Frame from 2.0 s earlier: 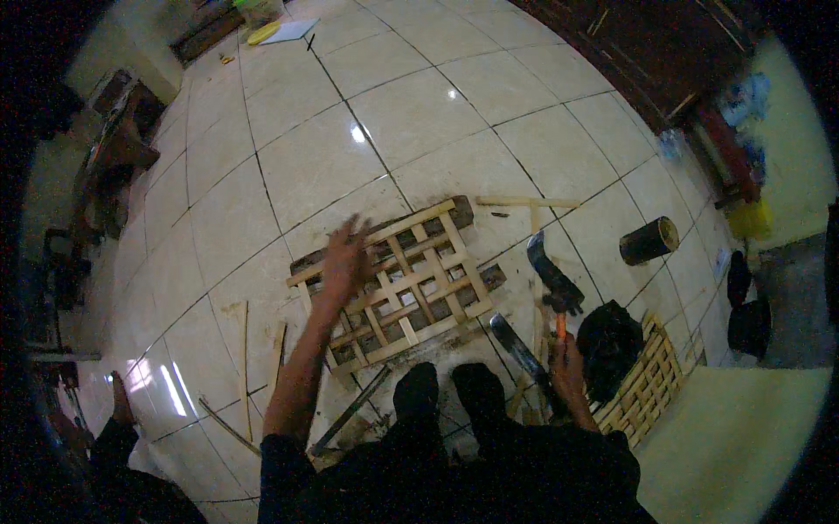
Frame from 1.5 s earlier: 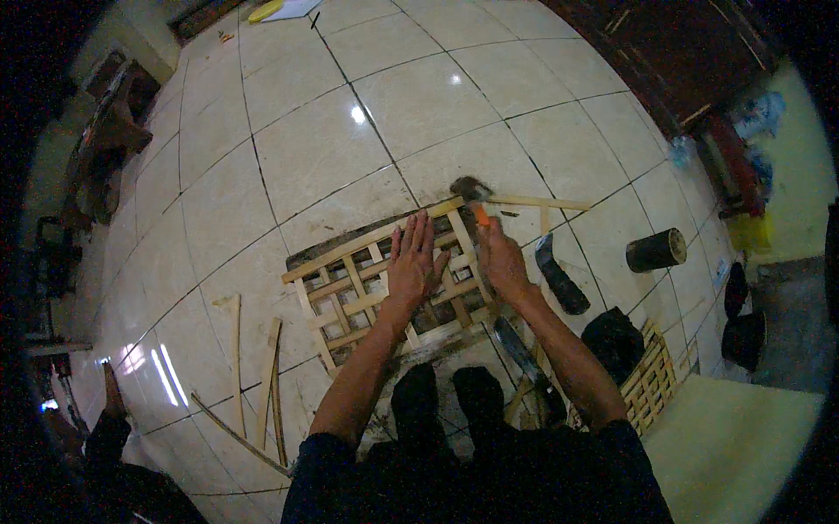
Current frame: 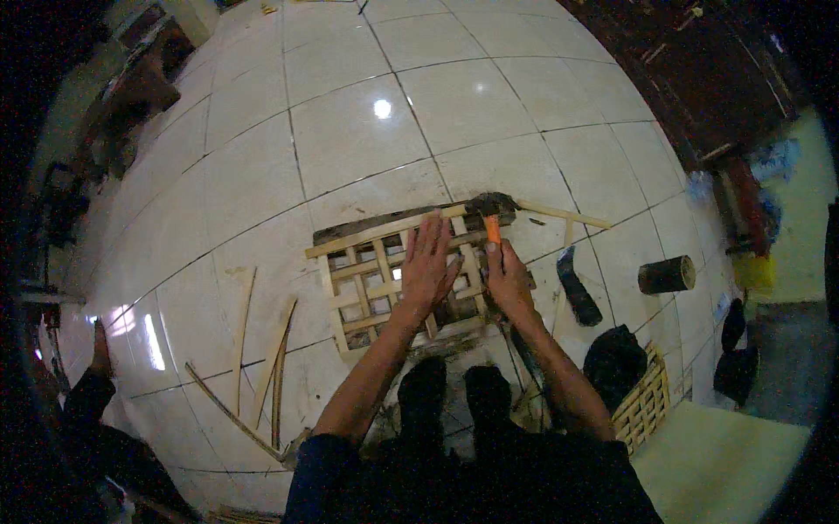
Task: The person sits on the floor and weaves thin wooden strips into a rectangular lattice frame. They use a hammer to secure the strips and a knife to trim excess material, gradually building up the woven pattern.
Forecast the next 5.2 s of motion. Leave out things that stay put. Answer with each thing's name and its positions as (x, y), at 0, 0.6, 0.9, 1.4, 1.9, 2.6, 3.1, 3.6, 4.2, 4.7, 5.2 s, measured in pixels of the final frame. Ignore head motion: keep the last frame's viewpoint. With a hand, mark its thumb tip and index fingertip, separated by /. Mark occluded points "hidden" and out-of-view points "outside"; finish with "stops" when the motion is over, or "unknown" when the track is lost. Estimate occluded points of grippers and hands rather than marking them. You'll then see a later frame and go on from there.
woven bamboo lattice panel: (397, 280) (409, 279) (412, 279) (414, 278) (417, 279) (441, 271) (434, 271) (441, 269) stops
claw hammer with orange handle: (493, 233) (452, 227) (457, 222) (453, 231) (468, 234) (462, 232) (427, 225) (423, 237) (371, 246) (368, 233) (365, 245)
left hand: (455, 255)/(439, 218) (424, 267)/(403, 232) (426, 267)/(404, 234) (426, 264)/(404, 233) (360, 256)/(333, 250) (349, 239)/(359, 253) (346, 238)/(357, 253) (349, 240)/(359, 256) (358, 258)/(366, 270) stops
right hand: (489, 244)/(491, 247) (455, 230)/(454, 243) (456, 234)/(460, 240) (454, 241)/(455, 224) (463, 241)/(453, 247) (444, 241)/(442, 241) (426, 238)/(433, 239) (423, 250)/(432, 253) (370, 257)/(373, 253) (362, 250)/(373, 251) (365, 262)/(376, 250)

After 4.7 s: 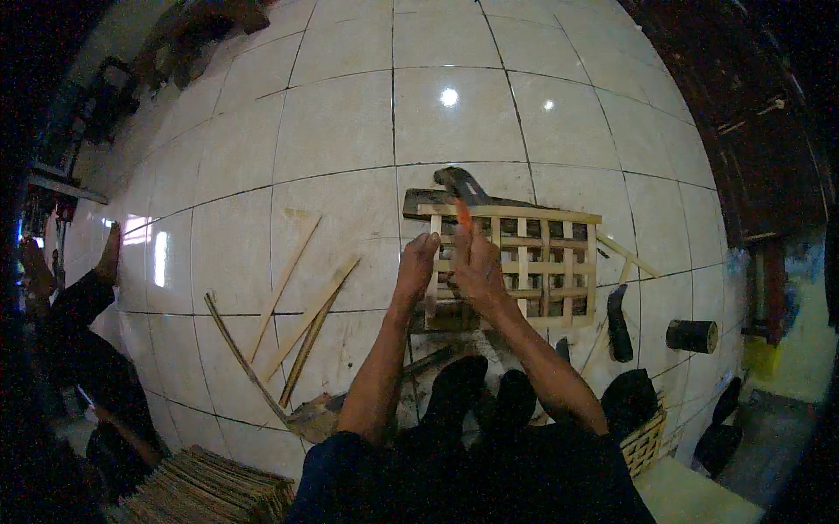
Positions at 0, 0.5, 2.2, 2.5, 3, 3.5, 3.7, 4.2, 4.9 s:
woven bamboo lattice panel: (511, 267) (512, 267) (546, 346) (502, 267) (510, 251) (571, 141) (501, 171) (497, 254) (494, 265)
claw hammer with orange handle: (464, 216) (456, 226) (576, 386) stops
left hand: (437, 236)/(438, 249) (431, 237)/(433, 248) (470, 294)/(471, 288) (381, 231)/(389, 224) (389, 218)/(389, 207) (504, 232)/(525, 184) (484, 233)/(465, 191) (496, 335)/(499, 332) (401, 296)/(399, 294)
right hand: (458, 230)/(461, 235) (454, 242)/(463, 234) (668, 264)/(672, 266) (651, 299)/(648, 286) (609, 283)/(599, 275) (695, 261)/(649, 218) (581, 280)/(588, 255) (575, 275)/(582, 272) (568, 275)/(573, 273)

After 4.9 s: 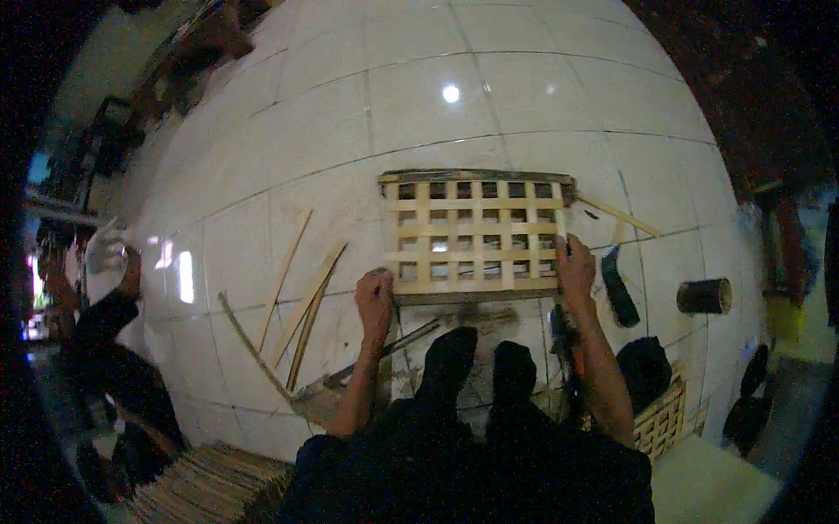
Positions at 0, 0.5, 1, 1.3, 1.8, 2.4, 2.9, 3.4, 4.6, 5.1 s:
bamboo strip with one dark side: (387, 350) (357, 364) (404, 340) (425, 333) (447, 318) (436, 348) (460, 348) (452, 352) (463, 354) (456, 331)
left hand: (389, 275)/(388, 274) (376, 364)/(377, 344) (418, 344)/(417, 337) (430, 337)/(425, 328) (414, 315)/(402, 289) (393, 285)/(411, 269) (440, 298)/(461, 288) (432, 285)/(450, 286) (434, 290)/(438, 299) (350, 291)/(357, 297)
right hand: (560, 242)/(566, 240) (572, 273)/(573, 262) (504, 304)/(503, 301) (523, 294)/(514, 288) (549, 298)/(548, 288) (527, 292)/(540, 264) (454, 313)/(456, 308) (453, 313)/(458, 303) (472, 301)/(473, 302) (607, 256)/(592, 254)

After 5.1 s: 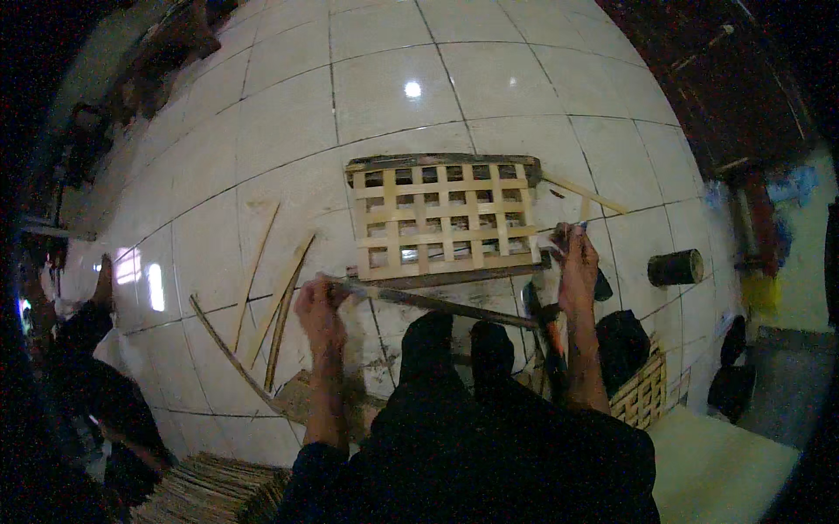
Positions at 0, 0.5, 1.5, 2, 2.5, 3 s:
bamboo strip with one dark side: (433, 303) (448, 286) (449, 276) stops
left hand: (322, 279)/(329, 285) (346, 289)/(349, 301) (361, 259)/(358, 259) (362, 256)/(361, 261) (362, 253)/(355, 255) (371, 260)/(364, 268)
right hand: (576, 230)/(561, 230) (535, 275)/(541, 268) (544, 268)/(548, 262) (545, 241)/(549, 238) stops

